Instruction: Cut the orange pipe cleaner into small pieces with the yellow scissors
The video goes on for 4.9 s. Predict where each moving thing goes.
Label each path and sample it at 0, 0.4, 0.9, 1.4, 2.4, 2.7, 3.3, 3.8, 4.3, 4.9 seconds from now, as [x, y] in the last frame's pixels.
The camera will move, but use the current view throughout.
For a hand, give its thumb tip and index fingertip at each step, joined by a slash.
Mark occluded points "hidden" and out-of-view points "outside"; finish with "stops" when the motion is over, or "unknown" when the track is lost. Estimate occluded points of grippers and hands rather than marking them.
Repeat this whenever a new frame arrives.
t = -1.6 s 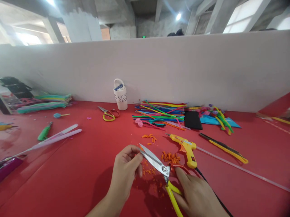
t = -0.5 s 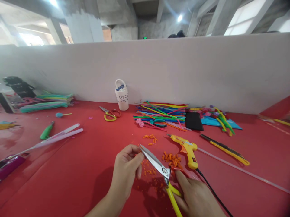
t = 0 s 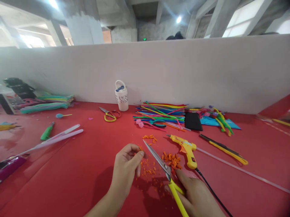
large yellow-handled scissors: [169, 176] [173, 176] [178, 175] [185, 174] [189, 152] [184, 156] [180, 165] [178, 177] stops
short orange pipe cleaner piece: [141, 149] [149, 155] [168, 184] [170, 182] hidden hidden hidden hidden hidden hidden
short orange pipe cleaner piece: hidden hidden hidden hidden hidden [151, 142] [163, 164] [171, 183] [172, 185] [170, 183]
left hand: [143, 151]/[141, 153] [149, 156]/[147, 158] [162, 183]/[167, 189] [168, 179]/[170, 187] [142, 155]/[147, 152] [152, 145]/[154, 146] [163, 163]/[161, 159] [171, 182]/[169, 186] [168, 185]/[171, 185] [166, 184]/[171, 188]

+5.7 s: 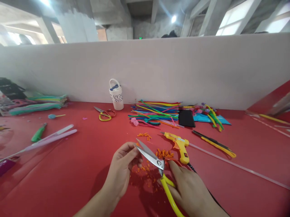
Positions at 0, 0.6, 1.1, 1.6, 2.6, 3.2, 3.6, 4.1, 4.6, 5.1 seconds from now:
large yellow-handled scissors: [162, 170] [161, 170] [161, 170] [161, 169] [171, 170] [162, 169] [161, 171] [161, 171] [161, 172] [167, 171]
short orange pipe cleaner piece: [138, 146] [137, 145] [136, 145] [136, 145] [163, 179] [138, 146] [137, 146] [136, 146] [136, 147] [144, 152]
left hand: [138, 149]/[138, 152] [137, 148]/[138, 150] [137, 148]/[138, 150] [137, 148]/[138, 149] [164, 181]/[164, 182] [140, 149]/[140, 151] [139, 150]/[140, 150] [138, 150]/[139, 151] [138, 150]/[139, 149] [146, 154]/[145, 156]
right hand: [163, 178]/[168, 173] [164, 178]/[168, 177] [164, 179]/[168, 177] [166, 178]/[169, 178] [163, 177]/[169, 180] [163, 177]/[168, 174] [163, 177]/[169, 177] [161, 179]/[168, 178] [162, 180]/[170, 180] [162, 174]/[171, 181]

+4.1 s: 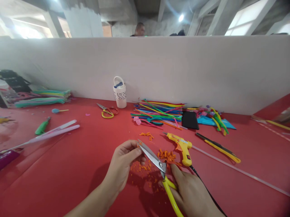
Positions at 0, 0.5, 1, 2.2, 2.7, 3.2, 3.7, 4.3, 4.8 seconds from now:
large yellow-handled scissors: [163, 171] [164, 172] [169, 172] [164, 172] [165, 173] [165, 173] [165, 173] [180, 170] [176, 171]
short orange pipe cleaner piece: [140, 145] [139, 146] [147, 152] [142, 146] [143, 145] [142, 146] [141, 146] [168, 183] [156, 162]
left hand: [142, 149]/[143, 150] [141, 149]/[143, 149] [149, 154]/[148, 155] [144, 148]/[146, 152] [145, 148]/[146, 152] [145, 148]/[146, 152] [145, 150]/[146, 152] [169, 185]/[167, 188] [157, 166]/[155, 165]
right hand: [163, 179]/[170, 179] [164, 180]/[172, 181] [164, 175]/[173, 182] [161, 181]/[171, 180] [162, 181]/[172, 181] [162, 181]/[172, 183] [162, 178]/[175, 185] [167, 180]/[172, 184] [167, 176]/[176, 181]

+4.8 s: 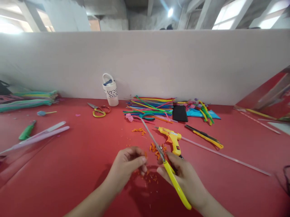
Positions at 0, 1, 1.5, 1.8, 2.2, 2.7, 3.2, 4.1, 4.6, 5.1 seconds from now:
large yellow-handled scissors: [164, 162] [156, 165] [156, 165] [168, 158] [167, 157] [165, 158] [175, 138] [168, 145] [155, 160] [160, 165]
short orange pipe cleaner piece: [145, 156] [131, 142] [130, 142] [149, 161] [156, 170] [156, 170] [135, 153] hidden hidden hidden
short orange pipe cleaner piece: hidden hidden hidden hidden hidden hidden hidden [135, 137] [134, 147] [138, 151]
left hand: [147, 159]/[145, 159] [134, 145]/[135, 145] [134, 146]/[134, 146] [149, 162]/[148, 165] [157, 171]/[158, 174] [158, 171]/[155, 174] [132, 154]/[139, 156] [136, 136]/[135, 139] [134, 146]/[132, 150] [139, 152]/[137, 156]
right hand: [156, 167]/[165, 170] [153, 173]/[161, 172] [153, 172]/[165, 175] [157, 163]/[158, 167] [158, 164]/[161, 171] [158, 166]/[162, 169] [169, 143]/[173, 148] [165, 152]/[174, 157] [153, 166]/[165, 170] [154, 173]/[163, 175]

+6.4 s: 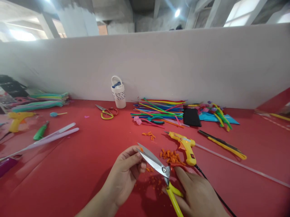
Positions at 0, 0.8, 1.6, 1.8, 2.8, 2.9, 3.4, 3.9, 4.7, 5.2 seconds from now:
large yellow-handled scissors: [167, 177] [167, 178] [169, 174] [177, 170] [167, 176] [166, 176] [167, 178] [167, 179] [182, 167] [177, 172]
short orange pipe cleaner piece: [141, 150] [140, 150] [145, 154] [158, 169] [140, 150] [141, 149] [141, 149] [140, 150] [167, 182] [168, 186]
left hand: [143, 153]/[142, 153] [143, 155]/[141, 152] [147, 157]/[146, 160] [158, 170]/[158, 174] [143, 153]/[144, 155] [143, 154]/[145, 154] [143, 154]/[146, 155] [144, 154]/[146, 156] [168, 185]/[169, 190] [171, 188]/[169, 189]
right hand: [167, 185]/[174, 181] [165, 188]/[175, 188] [164, 181]/[176, 188] [166, 177]/[169, 180] [164, 185]/[173, 184] [164, 186]/[172, 183] [163, 187]/[172, 184] [163, 189]/[172, 191] [169, 176]/[166, 179] [168, 181]/[176, 187]

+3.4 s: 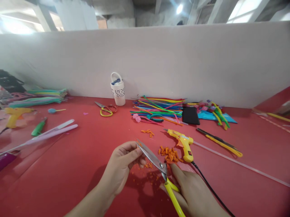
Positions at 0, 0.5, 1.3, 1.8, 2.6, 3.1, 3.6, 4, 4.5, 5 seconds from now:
large yellow-handled scissors: [164, 174] [165, 175] [180, 163] [175, 168] [162, 171] [166, 169] [164, 173] stops
short orange pipe cleaner piece: [140, 145] [139, 146] [165, 177] [166, 181] [138, 145] stops
left hand: [142, 150]/[145, 151] [143, 150]/[144, 152] [166, 180]/[167, 185] [168, 183]/[166, 184] [140, 148]/[140, 150] stops
right hand: [161, 182]/[169, 179] [161, 184]/[170, 186] [167, 171]/[164, 174] [166, 176]/[174, 182] [161, 180]/[167, 176] [164, 177]/[171, 177] [160, 181]/[170, 179] [160, 182]/[170, 182] [162, 182]/[169, 182] [163, 183]/[170, 181]

